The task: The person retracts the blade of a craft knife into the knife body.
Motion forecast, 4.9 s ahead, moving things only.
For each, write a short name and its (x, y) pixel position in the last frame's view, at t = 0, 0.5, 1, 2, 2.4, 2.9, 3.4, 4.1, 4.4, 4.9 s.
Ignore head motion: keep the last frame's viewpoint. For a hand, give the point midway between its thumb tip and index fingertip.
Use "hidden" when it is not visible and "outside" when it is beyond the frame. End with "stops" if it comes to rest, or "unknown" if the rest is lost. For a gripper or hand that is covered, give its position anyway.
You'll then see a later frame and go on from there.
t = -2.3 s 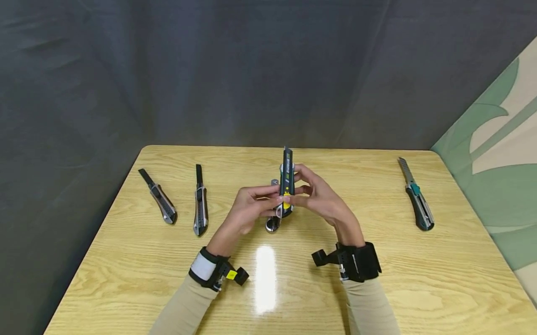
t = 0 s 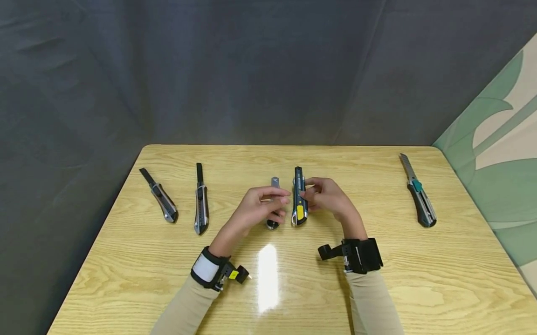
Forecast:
black craft knife with yellow slider: (300, 196) (296, 201) (297, 203) (302, 209) stops
gray craft knife with teal slider: (420, 199) (420, 199) (420, 199) (420, 199) (420, 199) (419, 196) (405, 196) (358, 188) (335, 189) (308, 191)
left hand: (294, 197) (292, 197) (292, 196) (296, 195) (300, 194) (303, 195) (305, 196) (308, 200) stops
right hand: (306, 189) (305, 194) (307, 196) (399, 175) (423, 181) (424, 194) (409, 191) (364, 179) (342, 180) (315, 179)

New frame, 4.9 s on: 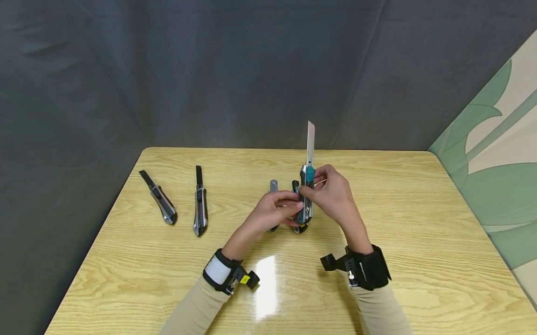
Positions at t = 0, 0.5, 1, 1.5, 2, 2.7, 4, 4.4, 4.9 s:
right hand: (313, 182) (309, 182) (309, 172) (308, 174) (310, 177) (309, 178) (306, 179) stops

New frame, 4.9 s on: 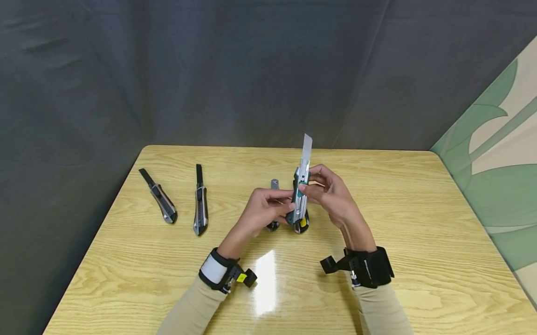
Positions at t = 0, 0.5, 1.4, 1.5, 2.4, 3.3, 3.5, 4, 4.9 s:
gray craft knife with teal slider: (300, 193) (299, 191) (299, 190) (299, 190) (297, 189) (298, 189) (298, 190) (296, 190) (324, 195)
left hand: (303, 199) (301, 198) (300, 196) (301, 196) (299, 196) (299, 197) (300, 198) (299, 195) (278, 189)
right hand: (308, 182) (306, 183) (304, 179) (305, 180) (302, 185) (301, 189) (302, 191) (301, 190) (334, 187)

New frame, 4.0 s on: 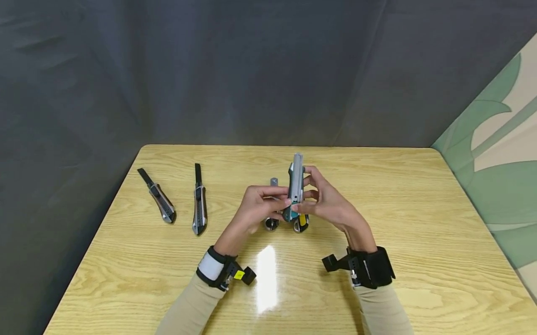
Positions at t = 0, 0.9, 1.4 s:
gray craft knife with teal slider: (295, 189) (324, 194) (321, 201)
left hand: (298, 194) (277, 188) (234, 181)
right hand: (300, 189) (334, 185) (332, 192)

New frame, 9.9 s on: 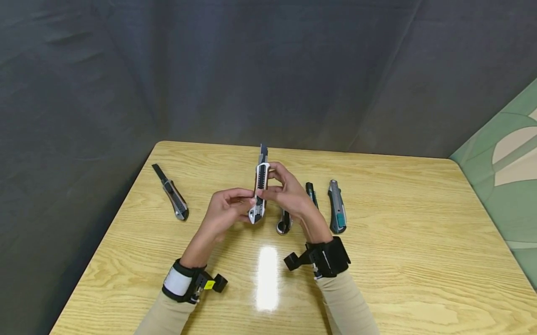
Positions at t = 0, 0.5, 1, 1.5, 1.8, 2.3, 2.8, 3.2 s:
silver craft knife with black blade: (260, 189) (258, 189) (258, 188) (257, 188) (256, 188) (255, 188) (255, 192) (255, 199)
right hand: (265, 181) (263, 182) (263, 182) (261, 182) (261, 182) (260, 184) (268, 180) (286, 173)

